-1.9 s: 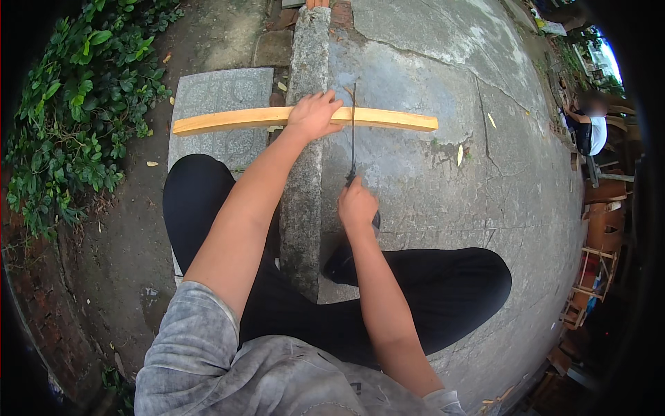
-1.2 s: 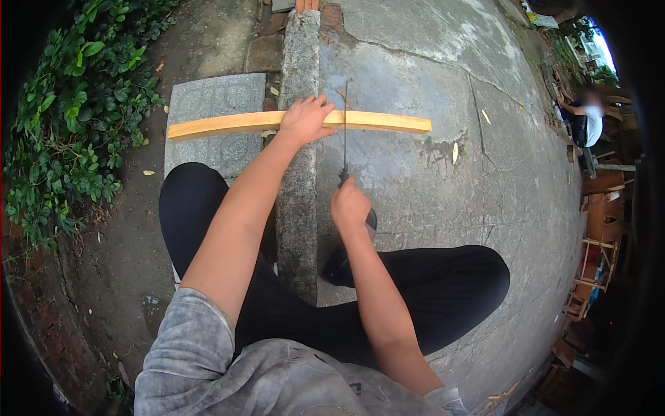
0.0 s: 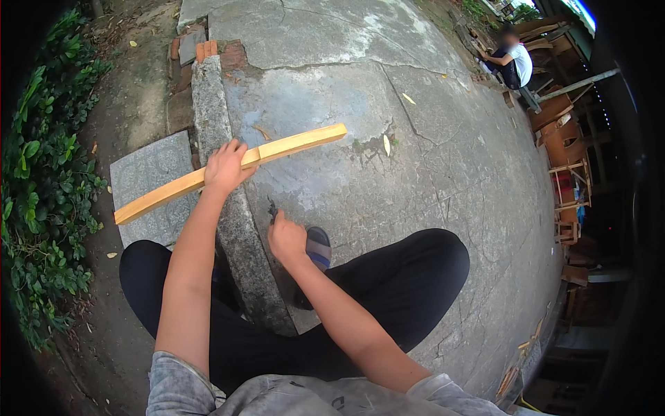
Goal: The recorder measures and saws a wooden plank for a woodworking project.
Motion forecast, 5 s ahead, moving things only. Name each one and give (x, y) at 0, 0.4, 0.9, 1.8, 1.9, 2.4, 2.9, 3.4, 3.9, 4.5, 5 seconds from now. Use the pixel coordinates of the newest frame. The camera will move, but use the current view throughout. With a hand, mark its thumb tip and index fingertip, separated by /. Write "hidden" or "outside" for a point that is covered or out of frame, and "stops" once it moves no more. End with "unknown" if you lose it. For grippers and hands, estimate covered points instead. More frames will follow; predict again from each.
light wooden plank: (235, 163) (236, 164) (234, 164) (236, 161) (235, 163) (227, 168) (219, 172) (219, 172) (219, 172) (223, 167) (225, 167)
black-handled hand saw: (269, 196) (272, 199) (269, 196) (272, 194) (272, 199) (271, 195) (272, 190) (278, 195) (267, 191) (270, 170) (262, 168)
left hand: (256, 169)/(246, 150) (256, 168)/(246, 151) (256, 168)/(246, 151) (257, 167)/(248, 149) (256, 168)/(247, 149) (256, 172)/(246, 150) (249, 139)/(250, 142) (233, 118)/(252, 126) (235, 126)/(248, 132) (260, 172)/(251, 151) (256, 169)/(249, 153)
right hand: (278, 226)/(285, 215) (278, 228)/(286, 219) (277, 228)/(285, 218) (278, 225)/(285, 217) (278, 226)/(285, 218) (271, 220)/(281, 215) (287, 214)/(277, 223) (295, 218)/(290, 219) (283, 209)/(282, 219) (277, 200)/(287, 206) (281, 206)/(287, 186)

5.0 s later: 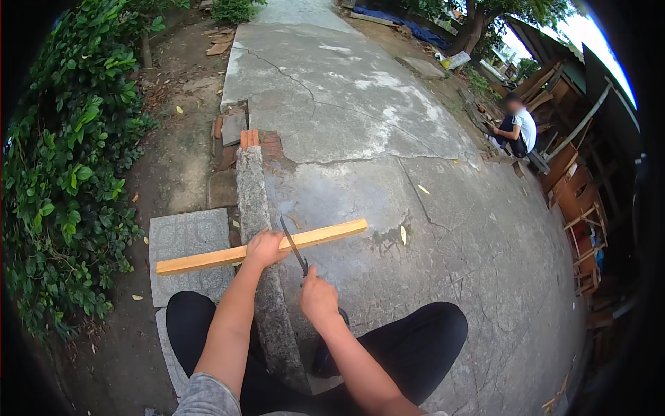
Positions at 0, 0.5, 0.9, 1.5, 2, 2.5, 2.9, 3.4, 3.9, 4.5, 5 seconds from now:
black-handled hand saw: (296, 253) (299, 248) (307, 245) (303, 251) (302, 253) (302, 252) (303, 251) (302, 249) (302, 245) (298, 243) (297, 241)
right hand: (310, 286)/(316, 270) (311, 288)/(312, 259) (322, 284)/(321, 256) (326, 286)/(322, 259) (317, 292)/(315, 261) (313, 291)/(312, 262) (313, 292)/(312, 263) (313, 291)/(312, 262) (314, 289)/(312, 259) (313, 287)/(311, 255) (312, 281)/(310, 249)

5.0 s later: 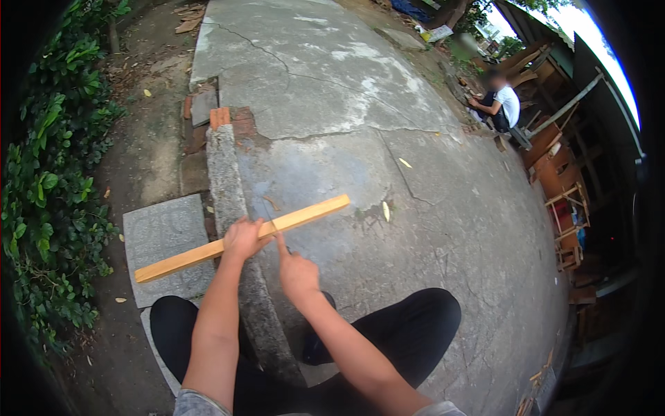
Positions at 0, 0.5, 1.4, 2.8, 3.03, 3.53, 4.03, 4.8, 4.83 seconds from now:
black-handled hand saw: (273, 226) (275, 231) (271, 220) (273, 228) (273, 216) (274, 218) (275, 229) (280, 214) (279, 215)
left hand: (272, 236)/(259, 225) (271, 238)/(262, 224) (275, 236)/(263, 222) (275, 236)/(267, 222) (278, 233)/(270, 218) (277, 230)/(266, 216) (274, 237)/(267, 222) (282, 238)/(275, 223) (284, 238)/(277, 223)
right hand: (292, 268)/(288, 233) (298, 277)/(290, 239) (294, 271)/(289, 236) (301, 267)/(291, 232) (301, 257)/(290, 225) (298, 255)/(289, 224) (302, 265)/(290, 234) (302, 261)/(296, 227) (301, 256)/(295, 221)

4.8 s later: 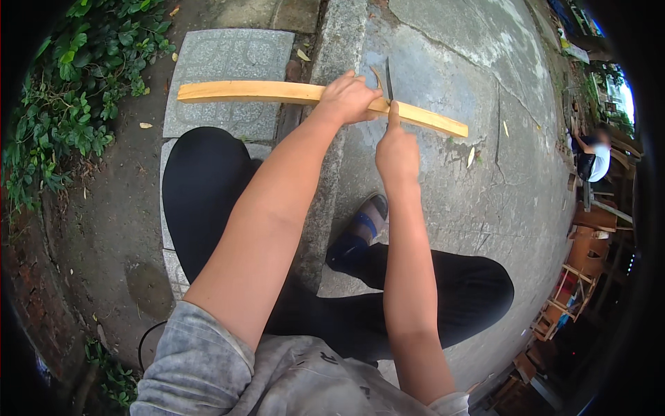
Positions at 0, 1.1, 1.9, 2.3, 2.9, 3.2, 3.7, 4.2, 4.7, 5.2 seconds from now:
light wooden plank: (327, 96) (316, 102) (318, 99) (320, 98) (319, 98) (320, 99) (316, 99) (319, 98) (337, 89) (343, 88)
black-handled hand saw: (391, 93) (389, 101) (390, 130) (400, 156) (401, 155) (401, 153) (397, 145) (388, 101) (431, 163) (423, 106)
left hand: (376, 119)/(374, 100) (378, 107)/(368, 91) (373, 117)/(368, 99) (376, 118)/(369, 99) (376, 116)/(371, 95) (377, 115)/(370, 96) (376, 117)/(371, 94) (377, 115)/(371, 98) (363, 103)/(353, 85) (366, 104)/(353, 86)
right hand: (392, 148)/(404, 109) (394, 144)/(397, 141) (396, 177)/(399, 175) (407, 203)/(411, 207) (410, 203)/(413, 209) (408, 201)/(412, 206) (402, 192)/(407, 193) (392, 139)/(394, 139) (431, 216)/(437, 201) (408, 159)/(418, 152)

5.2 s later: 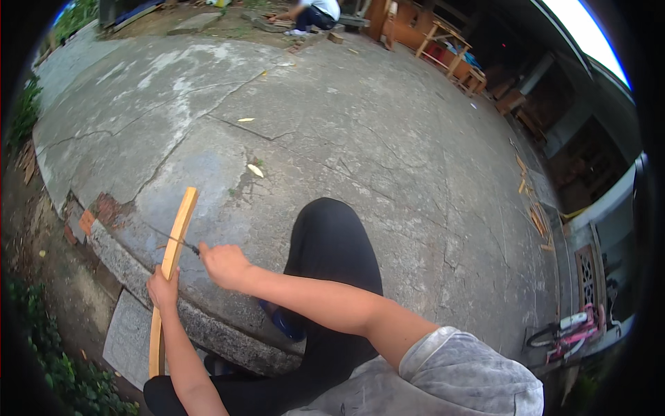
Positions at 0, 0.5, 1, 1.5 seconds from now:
light wooden plank: (165, 281) (164, 294) (170, 301) (170, 298)
black-handled hand saw: (177, 240) (192, 255) (165, 183) (182, 250)
left hand: (180, 269)/(166, 272) (182, 287)/(157, 281) (181, 298)/(166, 293) (186, 279)/(168, 276)
right hand: (214, 263)/(212, 251) (226, 271)/(226, 265) (208, 197)/(211, 197) (205, 266)/(210, 271)

